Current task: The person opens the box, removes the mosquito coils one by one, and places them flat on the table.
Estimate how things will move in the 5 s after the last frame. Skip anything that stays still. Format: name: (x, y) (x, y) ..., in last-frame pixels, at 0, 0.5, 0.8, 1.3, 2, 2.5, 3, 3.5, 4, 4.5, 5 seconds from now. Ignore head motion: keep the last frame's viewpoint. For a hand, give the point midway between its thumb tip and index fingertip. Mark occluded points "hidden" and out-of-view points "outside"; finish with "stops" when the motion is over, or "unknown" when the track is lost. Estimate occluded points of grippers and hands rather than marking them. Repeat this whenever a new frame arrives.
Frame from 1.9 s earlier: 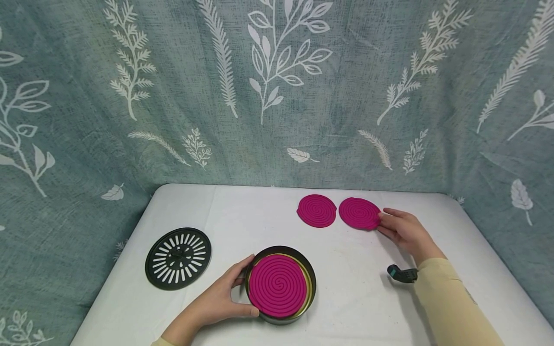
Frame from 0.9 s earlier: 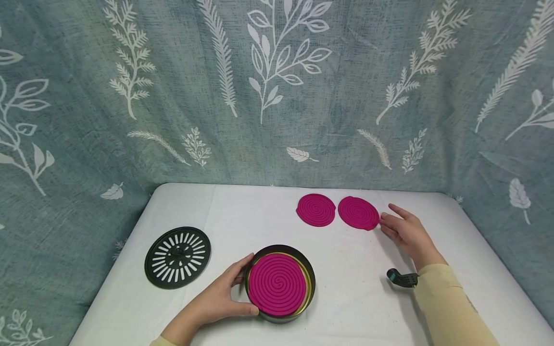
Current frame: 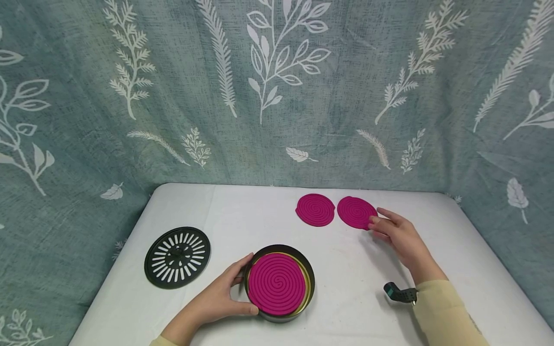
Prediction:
right hand: (378, 212) (351, 222) (337, 229) (317, 237) (294, 248) (290, 253) (291, 253) (292, 249) (294, 249) (297, 255) (296, 258)

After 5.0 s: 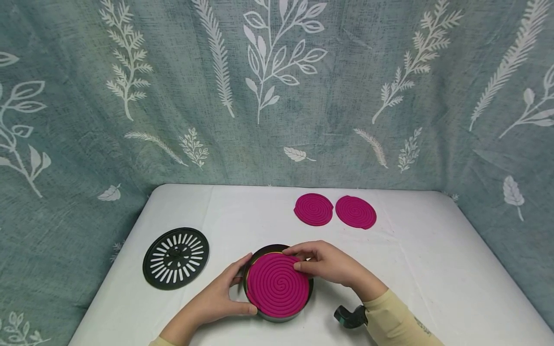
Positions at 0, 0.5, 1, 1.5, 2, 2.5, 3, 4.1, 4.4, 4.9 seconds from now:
magenta spiral mosquito coil: (280, 284) (281, 284) (287, 264) (305, 248) (323, 234) (342, 226) (360, 220) (387, 211) (394, 209) (400, 211)
right hand: (295, 258) (297, 256) (308, 242) (327, 231) (348, 222) (366, 219) (383, 216) (410, 209) (416, 208) (421, 211)

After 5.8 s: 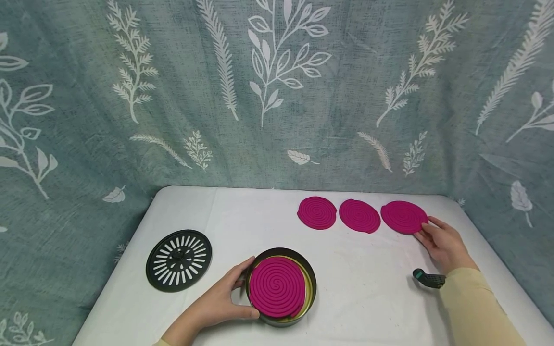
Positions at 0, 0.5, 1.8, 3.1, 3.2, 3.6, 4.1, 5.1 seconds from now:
right hand: (426, 218) (430, 219) (422, 216) (342, 227) (337, 228) (316, 233) (298, 250) (287, 260)

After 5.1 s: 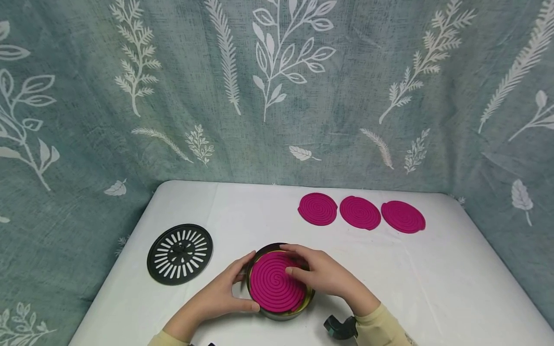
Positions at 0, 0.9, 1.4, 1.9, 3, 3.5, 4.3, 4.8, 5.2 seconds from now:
magenta spiral mosquito coil: (278, 282) (278, 282) (280, 283) (281, 283) (305, 250) (323, 243) (335, 248) (332, 251) (330, 253)
right hand: (289, 256) (294, 247) (300, 256) (303, 259) (332, 236) (350, 235) (362, 242) (359, 245) (357, 246)

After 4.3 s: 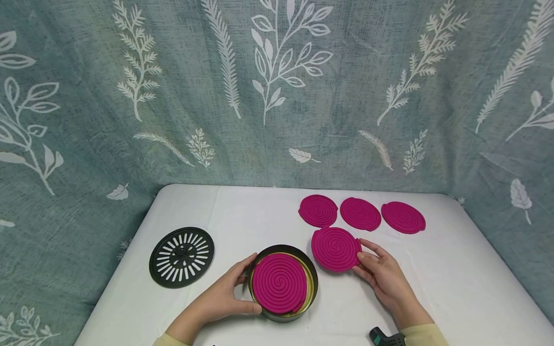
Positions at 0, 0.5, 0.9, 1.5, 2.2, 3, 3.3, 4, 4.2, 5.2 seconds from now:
right hand: (362, 243) (359, 245) (357, 247) (366, 248) (366, 247) (359, 250) (353, 252) (326, 258) (320, 258) (296, 260)

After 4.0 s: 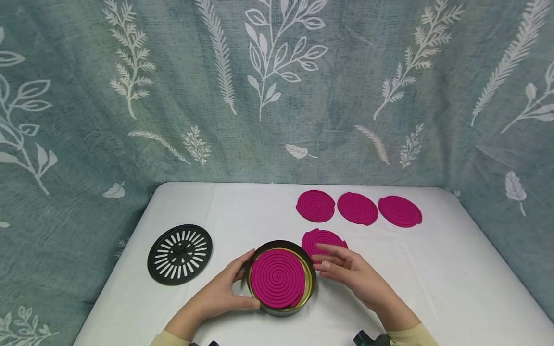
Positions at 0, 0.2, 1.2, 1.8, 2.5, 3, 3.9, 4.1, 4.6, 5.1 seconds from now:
magenta spiral mosquito coil: (278, 278) (278, 278) (276, 279) (276, 279) (278, 279) (277, 279) (281, 273) (287, 268) (306, 257) (322, 250)
right hand: (324, 253) (317, 253) (293, 255) (301, 241) (300, 249) (298, 259) (304, 254) (309, 250) (328, 243) (346, 239)

